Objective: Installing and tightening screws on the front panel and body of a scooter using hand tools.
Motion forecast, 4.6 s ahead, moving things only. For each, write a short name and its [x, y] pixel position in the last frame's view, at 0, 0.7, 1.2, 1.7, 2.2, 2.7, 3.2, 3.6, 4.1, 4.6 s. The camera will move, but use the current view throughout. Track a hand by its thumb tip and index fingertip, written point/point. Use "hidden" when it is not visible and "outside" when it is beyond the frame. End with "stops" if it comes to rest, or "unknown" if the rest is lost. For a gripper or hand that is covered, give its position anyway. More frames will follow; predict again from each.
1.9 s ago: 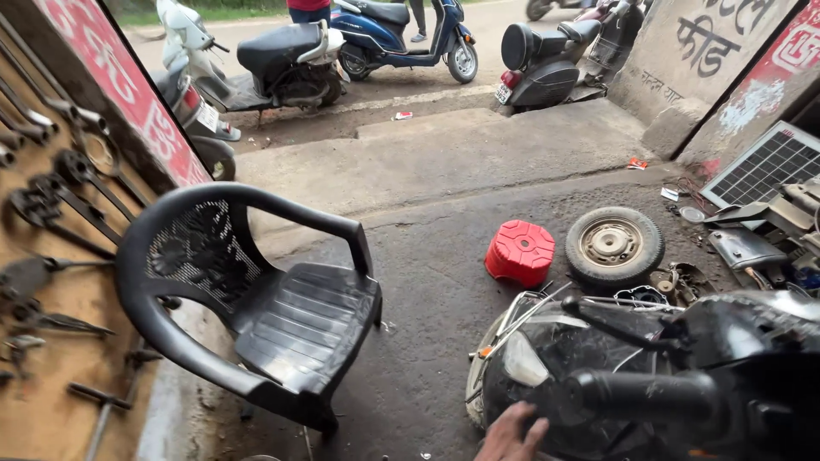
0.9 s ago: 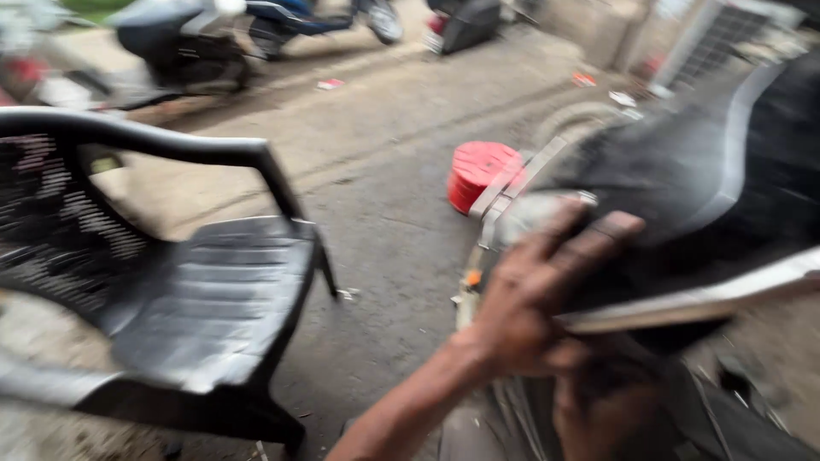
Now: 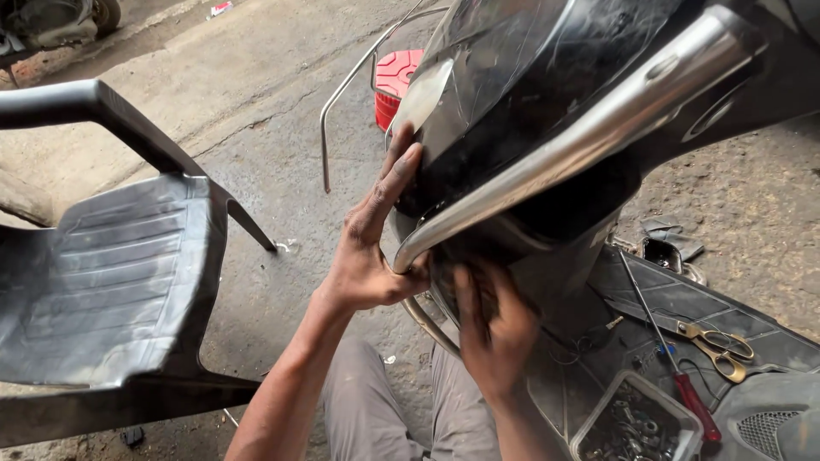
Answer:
left hand: [436, 267]/[412, 158] [336, 267]/[363, 176] [414, 282]/[349, 152] [423, 245]/[371, 153] [439, 229]/[391, 151] [432, 250]/[385, 163] [442, 253]/[386, 175] [405, 234]/[367, 176] [406, 235]/[371, 145] [445, 238]/[398, 148]
right hand: [462, 275]/[465, 257] [432, 240]/[430, 256] [423, 265]/[418, 250] [421, 264]/[425, 243] [434, 239]/[434, 248] [435, 244]/[434, 256] [444, 259]/[446, 232] [428, 249]/[428, 258] [429, 242]/[425, 253] [442, 230]/[435, 250]

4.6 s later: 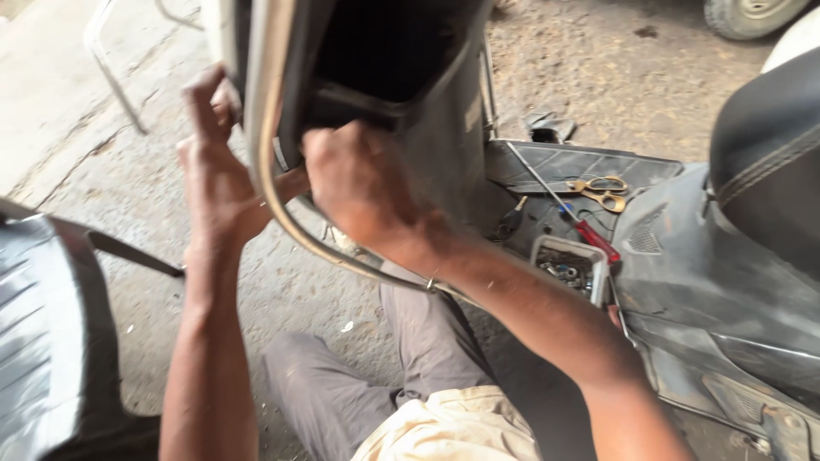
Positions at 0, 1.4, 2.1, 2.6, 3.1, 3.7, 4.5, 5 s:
left hand: [320, 159]/[227, 75] [296, 145]/[204, 66] [292, 133]/[199, 65] [301, 130]/[204, 67] [297, 142]/[208, 62] [302, 142]/[193, 68] [312, 164]/[205, 67] [302, 139]/[205, 58]
right hand: [312, 151]/[314, 173] [294, 143]/[297, 144] [307, 127]/[319, 148] [296, 139]/[300, 130] [303, 139]/[300, 124] [313, 142]/[315, 141] [302, 133]/[313, 159] [313, 121]/[311, 123]

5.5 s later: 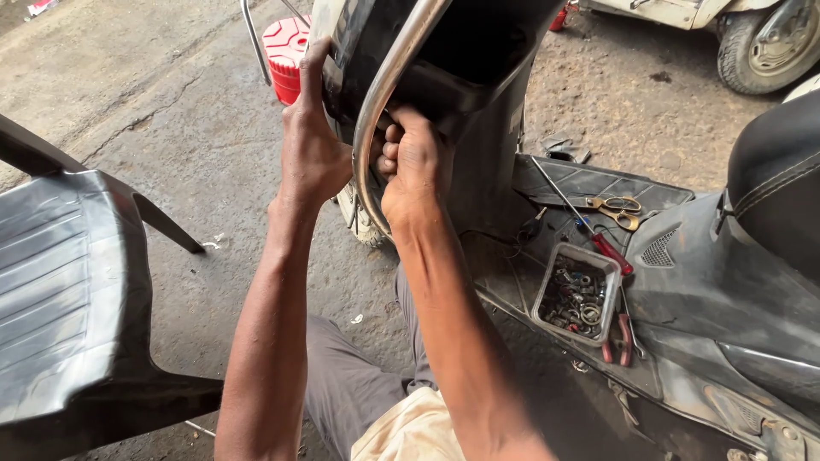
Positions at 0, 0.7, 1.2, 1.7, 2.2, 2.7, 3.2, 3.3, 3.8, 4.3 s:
right hand: [396, 101]/[396, 112] [390, 112]/[387, 129] [392, 110]/[378, 115] [390, 106]/[381, 105] [395, 106]/[379, 133] [412, 114]/[403, 142] [413, 114]/[398, 144] [409, 112]/[398, 147] [417, 108]/[410, 143] [398, 115]/[384, 121]

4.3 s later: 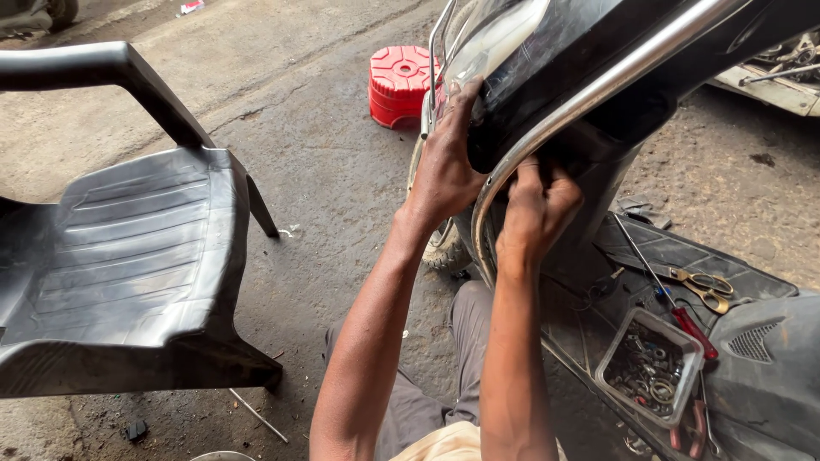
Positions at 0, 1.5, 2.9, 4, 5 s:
left hand: [512, 155]/[475, 75] [512, 175]/[476, 98] [527, 180]/[486, 76] [493, 201]/[483, 184] [497, 157]/[470, 131]
right hand: [526, 150]/[510, 153] [524, 161]/[520, 158] [607, 242]/[606, 240] [622, 289]/[620, 282] [561, 241]/[557, 232]

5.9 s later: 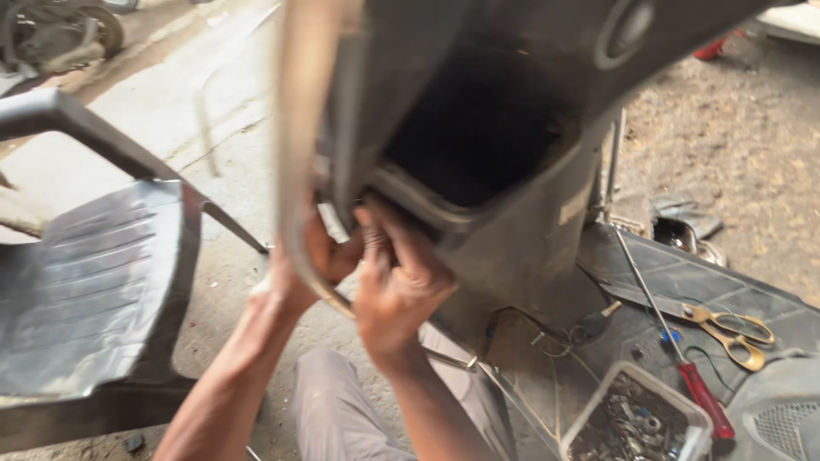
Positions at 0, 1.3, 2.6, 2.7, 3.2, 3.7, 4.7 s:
left hand: [372, 211]/[349, 179] [338, 222]/[286, 120] [345, 236]/[336, 160] [343, 249]/[341, 166] [381, 257]/[367, 190] [357, 260]/[359, 205] [348, 238]/[358, 171]
right hand: [362, 212]/[369, 197] [369, 250]/[382, 237] [374, 250]/[391, 235] [376, 247]/[391, 235] [382, 252]/[393, 239] [389, 254]/[401, 237] [387, 272]/[399, 259]

